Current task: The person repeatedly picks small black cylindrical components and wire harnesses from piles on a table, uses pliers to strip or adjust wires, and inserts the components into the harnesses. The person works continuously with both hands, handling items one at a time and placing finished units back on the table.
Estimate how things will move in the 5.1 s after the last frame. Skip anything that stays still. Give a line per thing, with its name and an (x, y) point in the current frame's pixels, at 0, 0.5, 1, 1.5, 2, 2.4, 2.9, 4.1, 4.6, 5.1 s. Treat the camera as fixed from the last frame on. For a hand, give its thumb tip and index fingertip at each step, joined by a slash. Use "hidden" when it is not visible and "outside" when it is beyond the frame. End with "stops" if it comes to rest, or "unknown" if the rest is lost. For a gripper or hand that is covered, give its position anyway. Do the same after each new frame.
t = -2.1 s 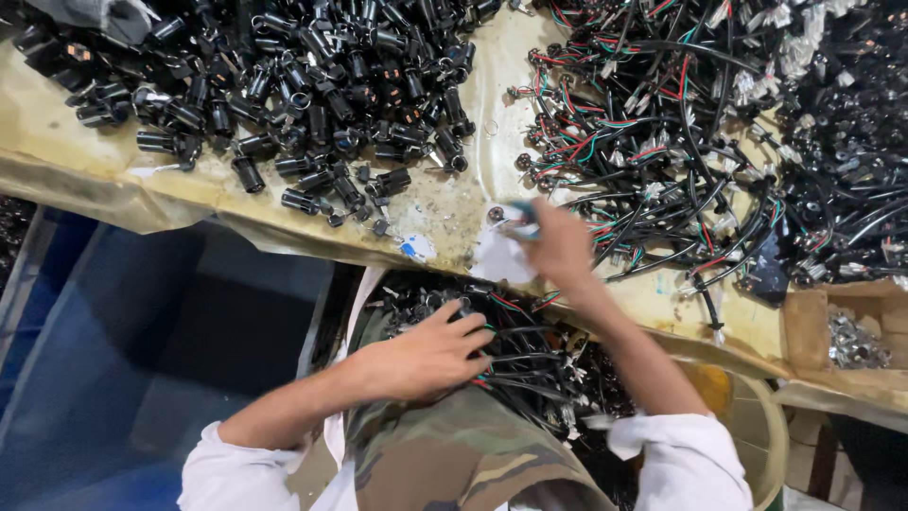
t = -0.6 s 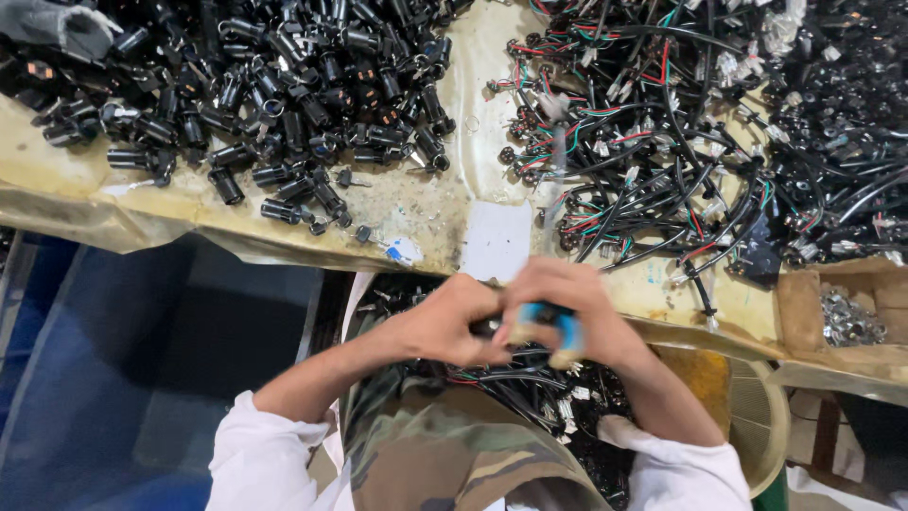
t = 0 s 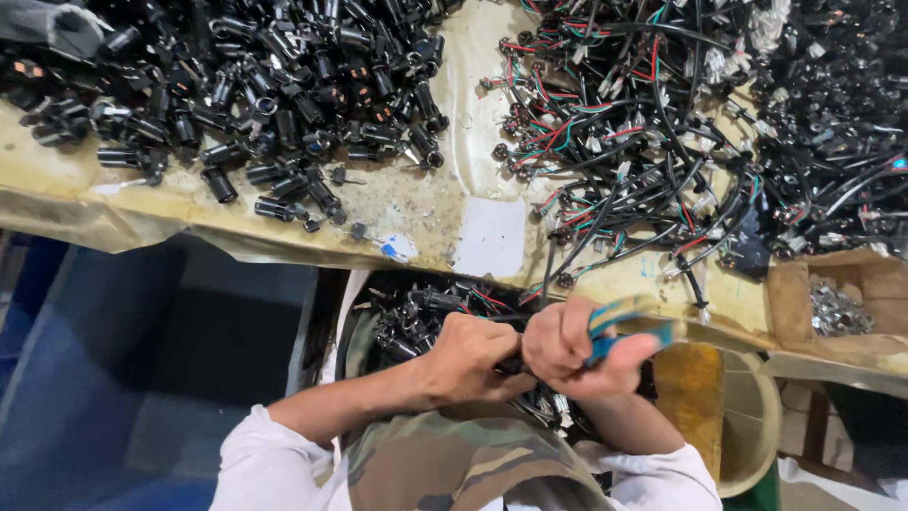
blue-handled pliers: (621, 326) (587, 305) (522, 221) (488, 242) (541, 245) (520, 297) (599, 312) (487, 239) (494, 256) (564, 262)
black cylindrical component: (511, 363) (444, 358) hidden hidden hidden hidden hidden hidden hidden hidden
black wire harness: (548, 284) (507, 374) hidden hidden hidden hidden hidden hidden hidden hidden
black cylindrical component: (423, 145) (423, 145) (418, 141) (449, 226) (460, 283) (471, 311) (496, 354) hidden hidden hidden
black wire harness: hidden hidden hidden hidden (515, 254) (502, 222) (521, 269) hidden hidden hidden
black cylindrical component: hidden hidden hidden hidden hidden hidden hidden (419, 146) (455, 216) (476, 263)
black wire harness: hidden hidden hidden hidden hidden hidden hidden (550, 189) (542, 205) (532, 202)
left hand: (528, 381)/(502, 362) (437, 408)/(458, 381) (415, 150)/(424, 126) (471, 248)/(448, 213) (491, 302)/(482, 289) (495, 331)/(476, 315) (517, 371)/(498, 356) (439, 175)/(428, 135) (468, 234)/(452, 195) (489, 283)/(497, 256)
right hand: (665, 357)/(587, 355) (557, 326)/(568, 302) (520, 229)/(526, 215) (484, 261)/(494, 231) (512, 253)/(524, 240) (483, 299)/(490, 288) (637, 322)/(573, 334) (501, 255)/(497, 224) (482, 254)/(500, 239) (528, 269)/(548, 259)

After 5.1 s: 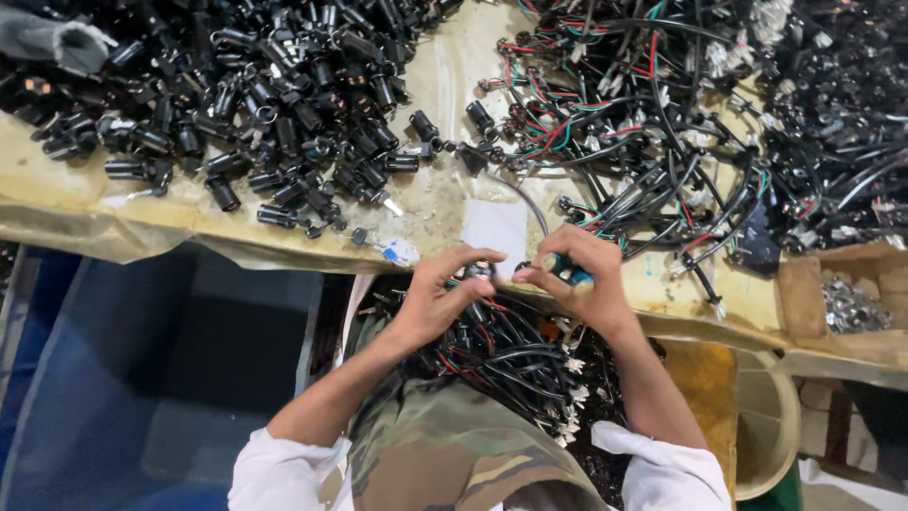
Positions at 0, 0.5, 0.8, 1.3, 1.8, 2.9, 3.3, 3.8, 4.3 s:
blue-handled pliers: (567, 270) (524, 309) (629, 345) (580, 179) (503, 244) (523, 318) (544, 334) (541, 308) (628, 353)
black cylindrical component: (478, 271) (476, 310) (512, 373) (439, 395) hidden hidden hidden hidden hidden
black wire harness: (533, 210) (502, 251) (527, 288) (503, 405) hidden hidden hidden hidden hidden
black cylindrical component: (471, 158) (471, 158) (471, 158) (471, 158) (474, 153) (497, 350) (489, 319) (483, 316) (507, 357)
black wire harness: hidden hidden hidden hidden (573, 213) (512, 243) (563, 226) (537, 235) (536, 278)
left hand: (492, 291)/(500, 264) (496, 342)/(487, 323) (520, 382)/(507, 363) (456, 418)/(482, 399) (472, 169)/(483, 134) (504, 372)/(511, 351) (512, 353)/(516, 327) (504, 338)/(491, 317) (530, 374)/(505, 357)
right hand: (531, 277)/(551, 267) (486, 319)/(501, 302) (664, 378)/(593, 360) (545, 200)/(559, 183) (516, 260)/(512, 234) (507, 332)/(507, 315) (525, 324)/(525, 307) (515, 305)/(525, 295) (639, 370)/(582, 362)

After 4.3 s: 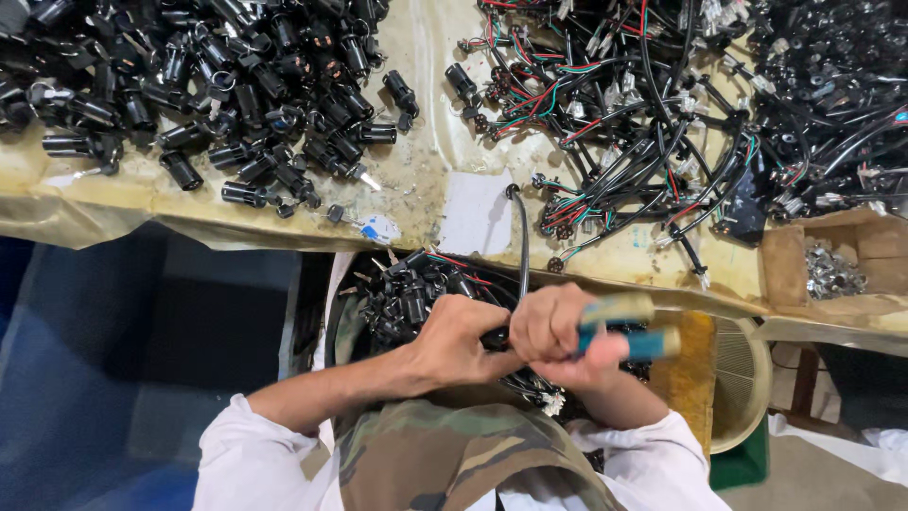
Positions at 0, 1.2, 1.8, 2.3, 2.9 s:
blue-handled pliers: (619, 329) (476, 217) (590, 273) (621, 322) (625, 240)
black cylindrical component: (460, 80) (450, 137) (448, 281) (479, 317) (443, 340)
black wire harness: hidden (554, 191) (540, 221) (529, 254) (514, 337)
left hand: (519, 352)/(493, 337) (462, 166)/(449, 133) (478, 298)/(483, 275) (499, 327)/(495, 307) (457, 373)/(484, 365)
right hand: (630, 346)/(572, 340) (484, 232)/(473, 203) (507, 261)/(522, 239) (554, 323)/(552, 307) (604, 233)/(622, 233)

